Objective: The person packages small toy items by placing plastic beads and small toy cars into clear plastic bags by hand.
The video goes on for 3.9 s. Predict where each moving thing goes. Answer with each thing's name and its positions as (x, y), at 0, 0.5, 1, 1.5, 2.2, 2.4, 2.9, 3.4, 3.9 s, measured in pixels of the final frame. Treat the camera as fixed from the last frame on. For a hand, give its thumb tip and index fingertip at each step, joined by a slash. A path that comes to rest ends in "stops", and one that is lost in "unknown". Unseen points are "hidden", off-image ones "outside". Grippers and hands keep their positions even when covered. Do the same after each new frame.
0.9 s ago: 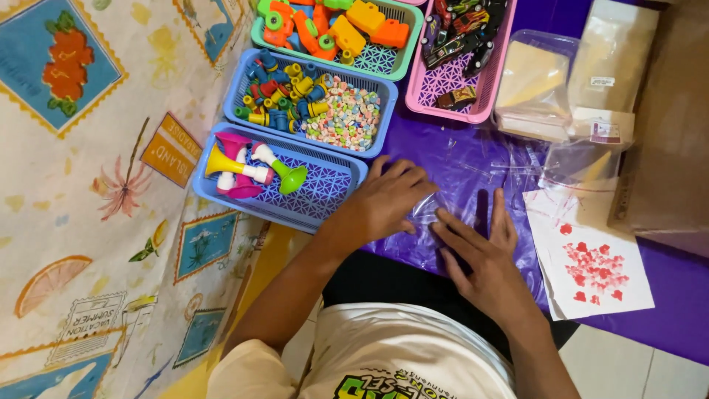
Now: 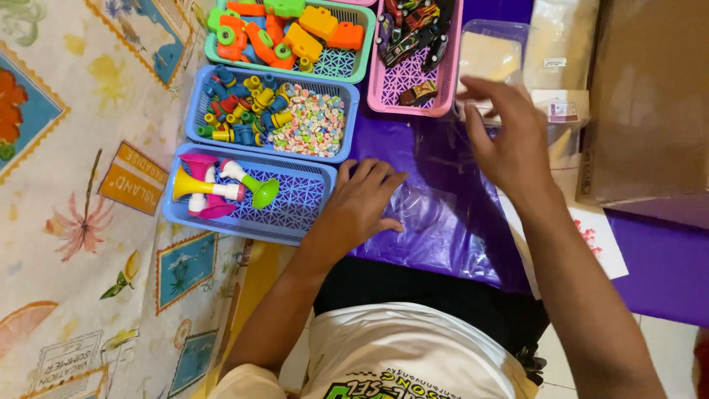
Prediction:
grey and black toy car: (435, 52) (438, 42) (452, 115) (459, 221) (452, 221) (448, 220) (458, 158) (417, 74) hidden
small clear plastic bag: (408, 204) (405, 196) (397, 170) (398, 161) stops
left hand: (399, 232)/(405, 180) (400, 236)/(408, 175) (405, 210)/(391, 141) (452, 229)/(451, 199) (445, 217)/(440, 214) (442, 216)/(435, 219) (421, 199)/(421, 173) (411, 186)/(417, 166) (380, 143)/(407, 99)
right hand: (463, 109)/(459, 82) (439, 54)/(434, 49) (478, 115)/(473, 104) (482, 232)/(480, 217) (470, 234)/(463, 214) (462, 229)/(457, 208) (464, 165)/(470, 145) (425, 70)/(423, 61) (427, 86)/(413, 75)

